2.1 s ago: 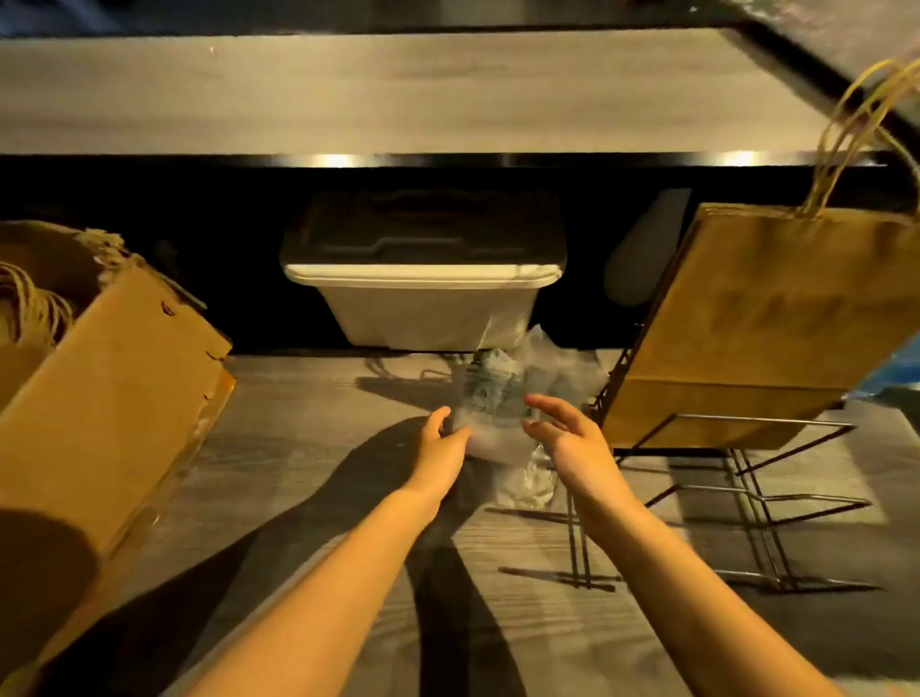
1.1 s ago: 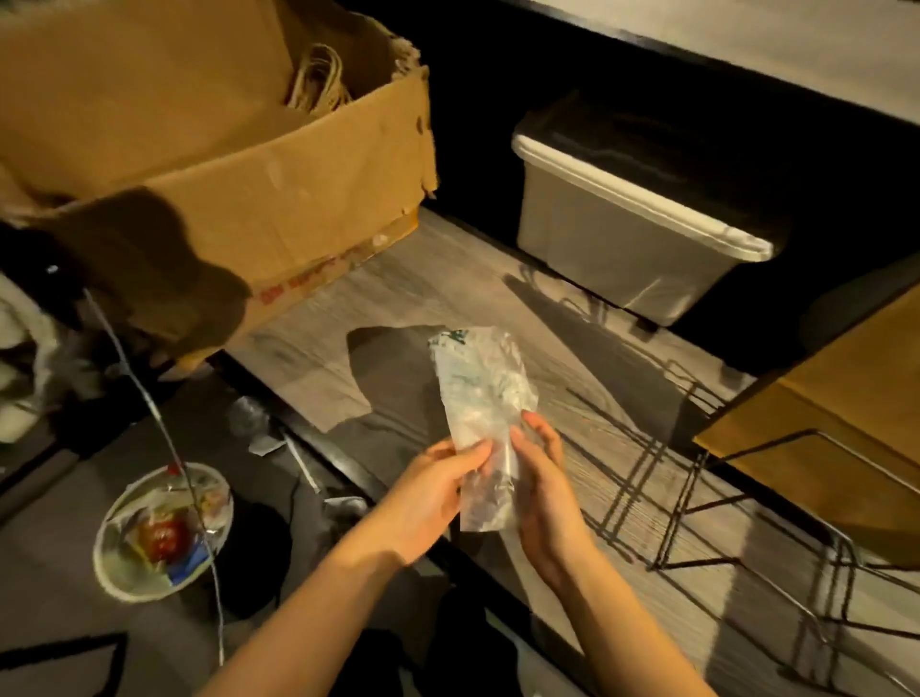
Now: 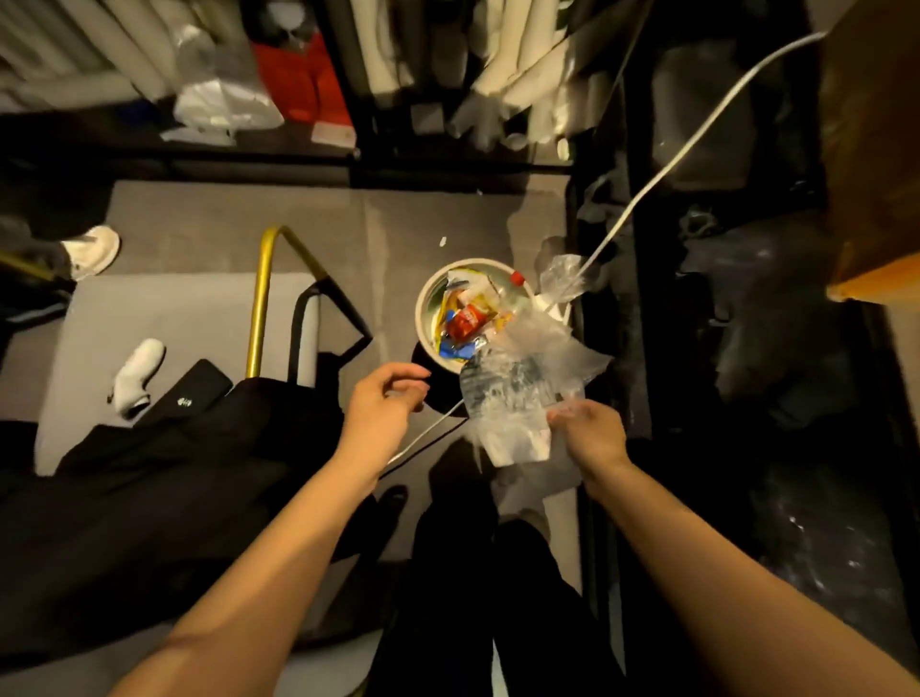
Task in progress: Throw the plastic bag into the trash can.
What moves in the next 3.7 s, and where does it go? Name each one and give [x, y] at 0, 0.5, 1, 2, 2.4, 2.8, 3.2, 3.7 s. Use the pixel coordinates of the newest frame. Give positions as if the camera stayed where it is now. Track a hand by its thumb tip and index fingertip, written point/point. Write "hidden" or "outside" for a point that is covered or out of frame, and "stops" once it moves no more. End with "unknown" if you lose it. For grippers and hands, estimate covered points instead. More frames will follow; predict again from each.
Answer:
clear printed plastic bag: [526, 385] [482, 293] [453, 309] stops
clear printed plastic bag: hidden [517, 424] [517, 424] [528, 430] [531, 434] [476, 391] [456, 349] [482, 305]
left hand: [421, 385]/[429, 374] [442, 391]/[453, 390] [495, 406]/[503, 406] [522, 443]/[525, 432] [531, 441]/[526, 426] [475, 401]/[471, 382] [456, 342]/[467, 332] [464, 333]/[476, 315]
right hand: [552, 416]/[548, 422] [482, 324]/[496, 310] [547, 408]/[544, 407] [526, 446]/[530, 435] [529, 444]/[522, 427] [474, 382]/[501, 333] [461, 357]/[474, 332] [514, 334]/[522, 319]

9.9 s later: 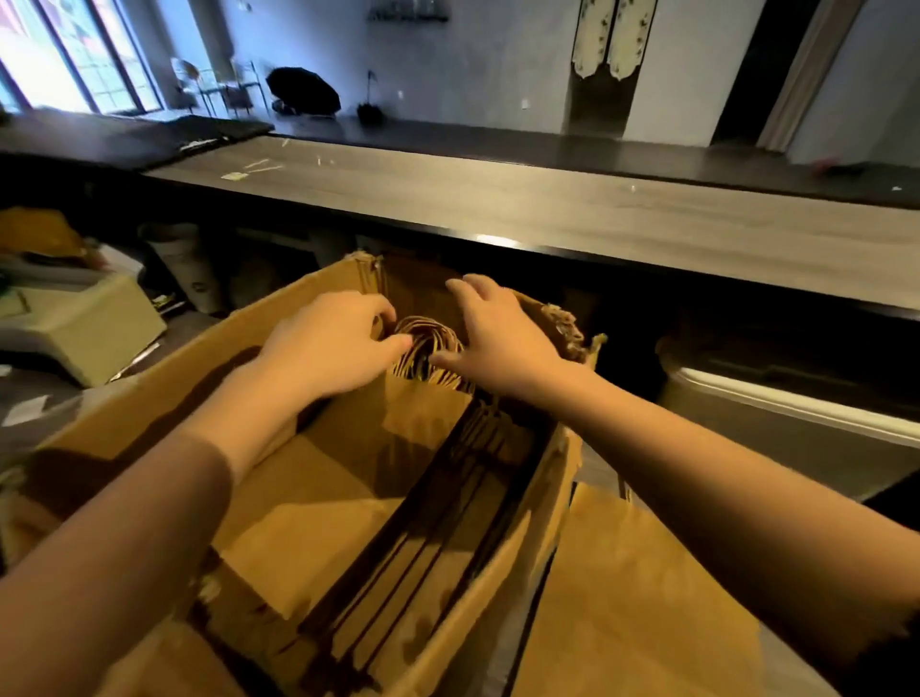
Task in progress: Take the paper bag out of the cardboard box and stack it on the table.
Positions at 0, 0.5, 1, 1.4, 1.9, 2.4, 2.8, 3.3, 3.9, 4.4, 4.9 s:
brown paper bag with handles: [345, 481] [345, 481] [304, 514] [307, 466] [477, 416] [717, 436] [672, 603] [655, 648] [616, 598] stops
brown paper bag with handles: hidden hidden hidden hidden hidden [335, 488] [335, 488] [335, 488] [335, 488] [335, 488] [321, 505]
left hand: [414, 335]/[398, 314] [320, 393]/[315, 376] [333, 414]/[327, 386] [324, 406]/[292, 370] [390, 286]/[364, 341] [665, 337]/[644, 385] [608, 558]/[578, 513] [640, 562]/[618, 497] [427, 283]/[422, 282] [337, 383]/[338, 385] [341, 397]/[337, 398]
right hand: [424, 351]/[446, 269] [407, 452]/[438, 423] [373, 416]/[385, 399] [386, 365]/[394, 343] [602, 296]/[615, 270] [743, 488]/[752, 467] [710, 643]/[771, 613] [695, 585]/[715, 555] [439, 312]/[455, 268] [390, 461]/[426, 382] [410, 418]/[411, 356]

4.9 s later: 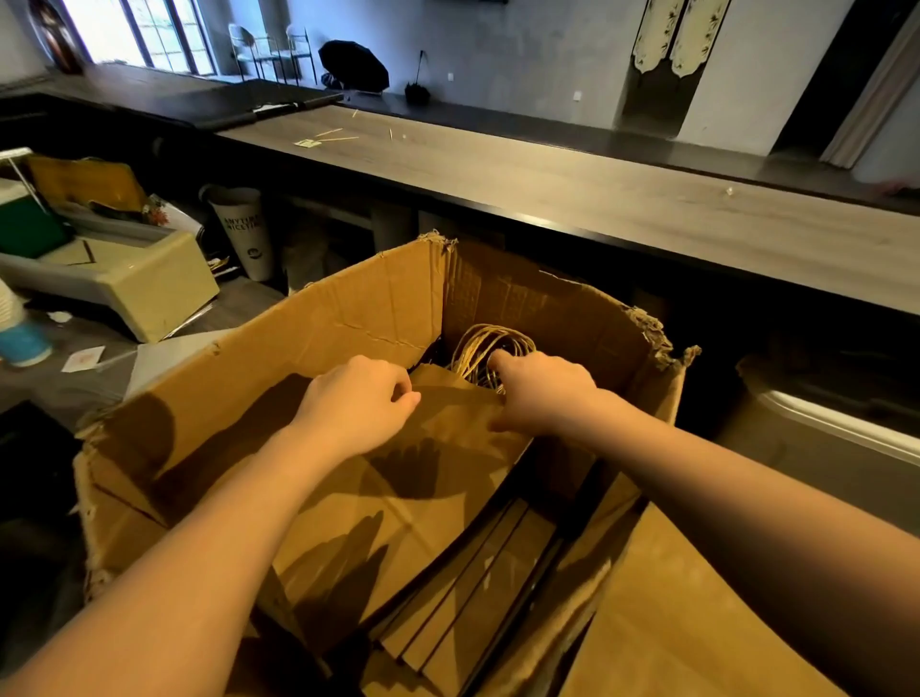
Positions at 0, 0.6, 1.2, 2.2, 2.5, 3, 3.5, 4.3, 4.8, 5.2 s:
brown paper bag with handles: [395, 496] [394, 474] [451, 392] [759, 483] [771, 591] [690, 659] [668, 620] stops
brown paper bag with handles: hidden hidden hidden hidden [397, 475] [397, 475] [397, 475] [397, 475] [389, 495] [382, 457]
left hand: [422, 386]/[413, 386] [406, 386]/[399, 365] [401, 310]/[370, 296] [750, 424]/[749, 350] [720, 544]/[726, 457] [639, 643]/[627, 551] [833, 524]/[825, 472] [426, 352]/[430, 347] [436, 380]/[434, 365] [409, 353]/[372, 298]
right hand: [487, 415]/[491, 350] [467, 348]/[469, 341] [609, 280]/[583, 281] [850, 470]/outside [850, 583]/outside [759, 674]/[868, 613] [800, 513]/[800, 481] [465, 412]/[478, 309] [491, 451]/[477, 360] [468, 353]/[475, 317]

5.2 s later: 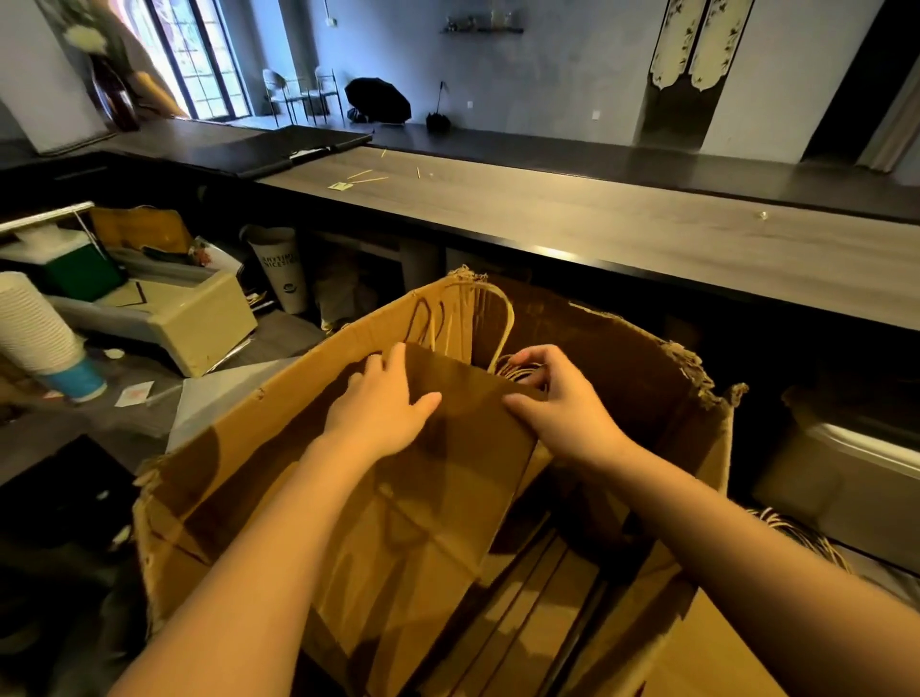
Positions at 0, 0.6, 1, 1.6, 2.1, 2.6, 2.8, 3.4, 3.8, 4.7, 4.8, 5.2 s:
brown paper bag with handles: [417, 496] [533, 432] [690, 461] [894, 666] outside outside stops
brown paper bag with handles: hidden hidden hidden [448, 541] [448, 541] [448, 541] [448, 541] [448, 541] [437, 543] [459, 458] [488, 431] [689, 467]
left hand: [441, 389]/[403, 335] [454, 331]/[440, 373] [565, 278]/[579, 317] [800, 642]/[775, 572] outside/[647, 623] [916, 566]/[840, 502] [783, 412]/[723, 365] [467, 434]/[454, 431] [472, 433]/[457, 426] [465, 381]/[393, 323] [474, 355]/[395, 307] [667, 310]/[613, 308]
right hand: [500, 390]/[506, 354] [688, 322]/[692, 303] [811, 426]/[751, 392] outside outside [858, 492]/[842, 481] [748, 376]/[733, 359] [506, 478]/[522, 399] [520, 464]/[529, 419] [586, 403]/[572, 378] [641, 387]/[636, 372] [831, 403]/[786, 402]

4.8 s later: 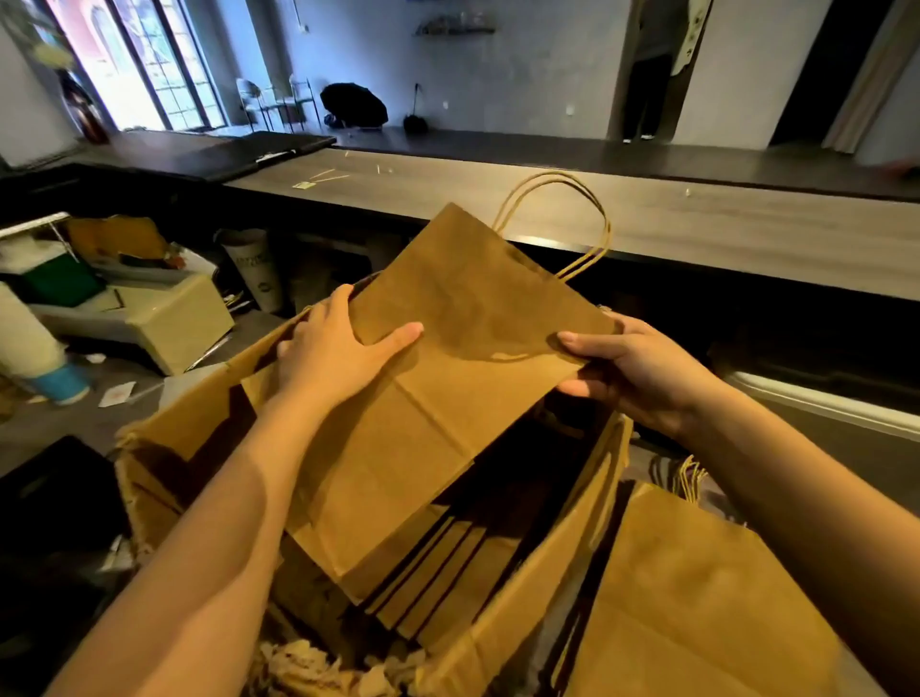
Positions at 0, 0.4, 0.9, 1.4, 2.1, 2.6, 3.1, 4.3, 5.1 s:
brown paper bag with handles: [424, 381] [585, 397] [806, 493] [721, 659] [705, 662] stops
brown paper bag with handles: hidden hidden [398, 480] [398, 480] [398, 480] [398, 480] [398, 480] [367, 485] [636, 389]
left hand: [418, 323]/[350, 287] [562, 266]/[525, 270] [731, 411]/[720, 407] [642, 621]/[632, 540] [827, 439]/[791, 414] [462, 298]/[453, 301] [398, 374]/[395, 378] [404, 407]/[388, 383] [642, 360]/[611, 203]
right hand: [556, 338]/[551, 325] [723, 345]/[692, 349] [828, 524]/[900, 515] [758, 689]/[855, 634] [785, 435]/[769, 432] [479, 324]/[504, 234] [465, 480]/[486, 414] [374, 454]/[371, 437] [773, 369]/[764, 358]

